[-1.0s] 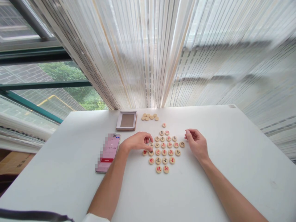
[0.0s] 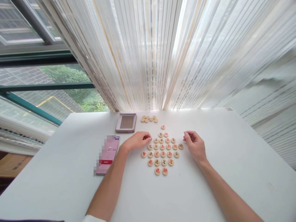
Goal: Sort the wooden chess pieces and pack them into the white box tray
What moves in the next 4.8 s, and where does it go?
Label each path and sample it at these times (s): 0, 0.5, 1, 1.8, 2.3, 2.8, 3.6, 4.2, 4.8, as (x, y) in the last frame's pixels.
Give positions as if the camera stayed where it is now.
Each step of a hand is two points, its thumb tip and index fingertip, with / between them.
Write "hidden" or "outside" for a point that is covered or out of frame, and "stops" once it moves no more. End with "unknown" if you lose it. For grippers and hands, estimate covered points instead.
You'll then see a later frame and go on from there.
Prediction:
wooden black cannon chess piece: (154, 117) (154, 117) (154, 117) (154, 117) hidden hidden (153, 122) (163, 149) (162, 152)
left hand: (152, 138)/(151, 141) (157, 146)/(153, 143) (157, 147)/(152, 144) (157, 143)/(153, 142) (156, 123)/(158, 116) (157, 125)/(159, 123) (153, 128)/(154, 126) (163, 152)/(167, 144) (163, 155)/(162, 149)
right hand: (185, 133)/(184, 134) (185, 133)/(184, 134) (185, 133)/(184, 134) (185, 133)/(184, 134) (185, 132)/(184, 134) (185, 133)/(183, 134) (185, 133)/(183, 134) (172, 149)/(170, 145) (166, 157)/(161, 152)

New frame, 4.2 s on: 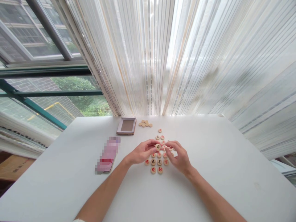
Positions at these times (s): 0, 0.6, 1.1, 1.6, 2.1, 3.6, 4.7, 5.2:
wooden black cannon chess piece: (158, 147) (157, 150) (168, 142) (161, 150) (155, 153) (157, 152) (157, 152) (154, 154)
left hand: (158, 149)/(162, 144) (158, 153)/(158, 149) (140, 139)/(140, 142) (150, 149)/(150, 148) (156, 153)/(156, 152) (158, 158)/(157, 152) (157, 158)/(158, 151) (157, 157)/(155, 154)
right hand: (167, 149)/(165, 145) (161, 156)/(157, 150) (169, 146)/(168, 138) (161, 155)/(161, 148) (159, 158)/(157, 152) (161, 155)/(158, 152) (160, 156)/(157, 151) (159, 159)/(157, 155)

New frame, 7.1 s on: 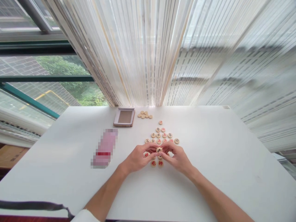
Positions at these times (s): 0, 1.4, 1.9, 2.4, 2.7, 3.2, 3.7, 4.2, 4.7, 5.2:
wooden chess piece with black character: (147, 148) (147, 148) (147, 148) (147, 148) (147, 148) (147, 148) (147, 148) (147, 147) (140, 140) (140, 141)
wooden black cannon chess piece: (159, 150) (156, 147) (149, 141) (152, 141) (159, 149) (165, 145) (165, 141) (165, 141) (165, 143) (160, 146)
left hand: (159, 155)/(162, 146) (157, 150)/(156, 145) (149, 139)/(149, 139) (151, 144)/(153, 138) (158, 152)/(158, 148) (146, 145)/(146, 144) (149, 150)/(148, 149) (149, 149)/(148, 147) (141, 141)/(140, 139) (141, 141)/(141, 141)
right hand: (160, 153)/(159, 150) (161, 152)/(158, 148) (164, 150)/(160, 146) (164, 148)/(161, 144) (162, 152)/(159, 147) (166, 146)/(163, 143) (169, 143)/(164, 140) (169, 144)/(164, 140) (167, 144)/(164, 141) (163, 147)/(160, 144)

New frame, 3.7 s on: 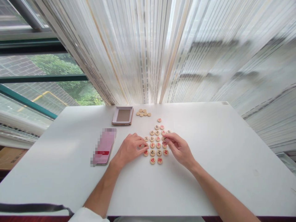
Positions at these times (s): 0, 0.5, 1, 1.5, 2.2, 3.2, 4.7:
wooden chess piece with black character: (146, 146) (145, 145) (139, 138) (139, 139) stops
wooden black cannon chess piece: (164, 138) (164, 138) (163, 140) (159, 143) (146, 145) stops
left hand: (147, 148)/(147, 147) (148, 146)/(147, 144) (140, 138)/(139, 137) stops
right hand: (167, 140)/(163, 137) (167, 140)/(163, 137) (166, 141)/(162, 138) (162, 144)/(158, 141) (147, 143)/(147, 145) (154, 142)/(145, 141) (164, 139)/(153, 138)

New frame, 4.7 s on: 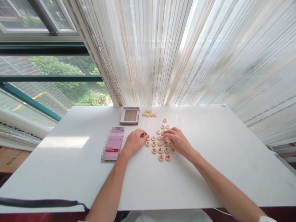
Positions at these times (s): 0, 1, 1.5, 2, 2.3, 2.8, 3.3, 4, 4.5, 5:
wooden chess piece with red character: (154, 115) (154, 115) (154, 115) (154, 115) (154, 115) (154, 115) (154, 115) (156, 115) (157, 116) (168, 148)
left hand: (147, 136)/(147, 136) (148, 134)/(146, 136) (147, 135)/(147, 136) (152, 137)/(147, 136) (152, 136)/(147, 135) (151, 134)/(146, 134) (151, 115)/(151, 113) (156, 118)/(156, 115) (159, 113)/(161, 113) (167, 145)/(174, 151)
right hand: (171, 137)/(161, 136) (186, 130)/(178, 128) (194, 128)/(187, 125) (193, 128)/(187, 125) (193, 128)/(187, 126) (193, 128)/(187, 126) (191, 127)/(186, 125) (191, 127)/(185, 125) (190, 127)/(186, 124) (172, 151)/(171, 147)

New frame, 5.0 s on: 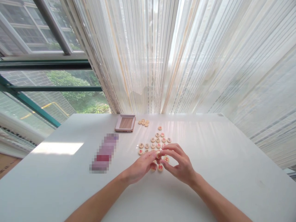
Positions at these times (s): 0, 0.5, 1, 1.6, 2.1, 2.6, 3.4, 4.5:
wooden chess piece with red character: (159, 156) (159, 159) (157, 159) (152, 154) (155, 155) (157, 161) (159, 158) (159, 156)
left hand: (157, 152)/(164, 159) (158, 157)/(160, 166) (158, 159)/(156, 159) (154, 154)/(155, 148) (156, 159)/(158, 151) (160, 166)/(160, 157) (158, 162)/(159, 156) (157, 161)/(158, 154)
right hand: (163, 160)/(160, 154) (160, 161)/(157, 158) (160, 162)/(158, 160) (161, 165)/(158, 166) (163, 166)/(161, 169) (160, 162)/(159, 159) (161, 159)/(160, 157) (163, 157)/(158, 153)

